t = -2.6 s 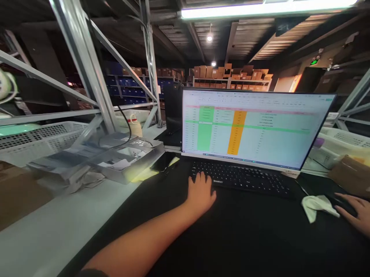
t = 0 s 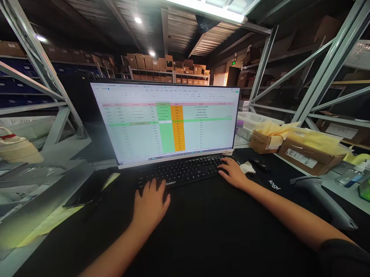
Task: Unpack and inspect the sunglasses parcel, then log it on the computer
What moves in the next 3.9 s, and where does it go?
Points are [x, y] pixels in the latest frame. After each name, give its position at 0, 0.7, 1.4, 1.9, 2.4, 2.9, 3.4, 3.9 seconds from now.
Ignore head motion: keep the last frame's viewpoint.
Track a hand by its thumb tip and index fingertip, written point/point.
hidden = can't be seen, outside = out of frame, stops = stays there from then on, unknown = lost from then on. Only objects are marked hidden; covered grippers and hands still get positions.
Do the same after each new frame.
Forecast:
black computer mouse: [262, 165] [251, 161] [258, 165] stops
right hand: [219, 171]/[217, 167] [246, 160]/[245, 156] [255, 166]/[253, 160] stops

